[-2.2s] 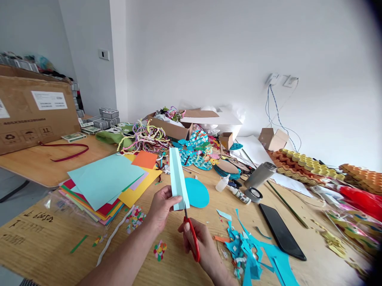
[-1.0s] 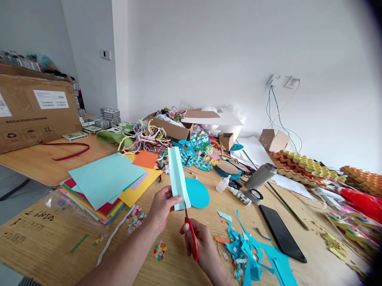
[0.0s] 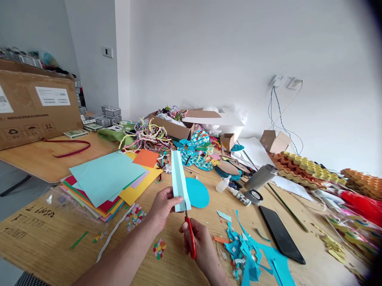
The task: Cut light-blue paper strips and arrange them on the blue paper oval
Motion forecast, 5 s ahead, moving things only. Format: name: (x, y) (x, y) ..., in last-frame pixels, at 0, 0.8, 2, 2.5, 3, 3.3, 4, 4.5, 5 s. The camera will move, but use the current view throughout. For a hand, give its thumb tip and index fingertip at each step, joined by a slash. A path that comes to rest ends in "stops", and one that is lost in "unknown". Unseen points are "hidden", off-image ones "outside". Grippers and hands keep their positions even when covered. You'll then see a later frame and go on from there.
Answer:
folded light-blue paper strip: (180, 181) (182, 184) (179, 189) (179, 190) (179, 190) (181, 192) (182, 192) (180, 194) (181, 198)

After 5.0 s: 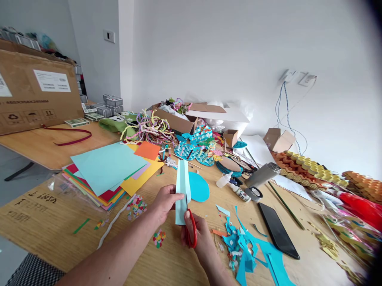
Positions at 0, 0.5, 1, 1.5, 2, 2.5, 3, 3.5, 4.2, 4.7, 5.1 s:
folded light-blue paper strip: (183, 191) (183, 191) (181, 193) (183, 197) (183, 197) (182, 198) (183, 203) (183, 203) (181, 207) stops
left hand: (188, 196)/(185, 193) (189, 196)/(186, 193) (188, 191)/(185, 192) (189, 195)/(186, 194) (189, 196)/(186, 194) (188, 194)/(186, 194) (189, 198)/(188, 198) stops

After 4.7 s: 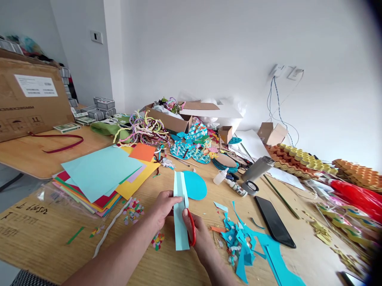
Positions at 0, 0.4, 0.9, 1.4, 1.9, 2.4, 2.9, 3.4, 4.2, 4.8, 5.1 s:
folded light-blue paper strip: (180, 209) (180, 209) (180, 209) (178, 212) (180, 215) (180, 215) (178, 218) (180, 223) (178, 223) (180, 228) (180, 228)

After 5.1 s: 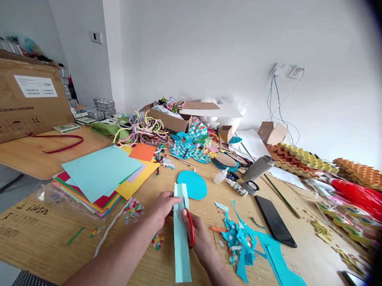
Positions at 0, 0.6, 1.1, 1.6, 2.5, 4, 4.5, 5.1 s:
folded light-blue paper strip: (180, 228) (180, 230) (181, 233) (178, 234) (181, 236) (181, 238) stops

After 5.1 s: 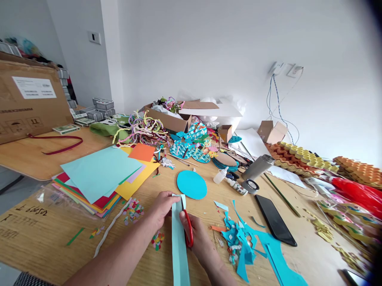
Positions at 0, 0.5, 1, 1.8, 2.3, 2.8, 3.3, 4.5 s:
red-handled scissors: (188, 220) (188, 220) (188, 220) (194, 218) (196, 216) (199, 215) (193, 220) (187, 226)
folded light-blue paper strip: (178, 240) (179, 241) (180, 241) (177, 215) (176, 200) (179, 188) (167, 177) (170, 178)
right hand: (182, 210)/(181, 229) (179, 212)/(182, 229) (178, 213)/(182, 229) (189, 206)/(185, 225) (190, 209)/(188, 232) (183, 215)/(189, 214) (185, 210)/(186, 223) (173, 222)/(183, 235)

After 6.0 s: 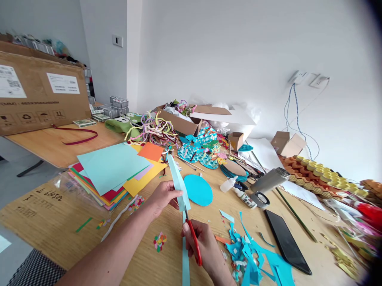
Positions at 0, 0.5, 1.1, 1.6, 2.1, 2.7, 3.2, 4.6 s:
folded light-blue paper strip: (178, 183) (178, 183) (178, 182) (180, 187) (179, 184) (179, 187) (181, 189) (181, 190)

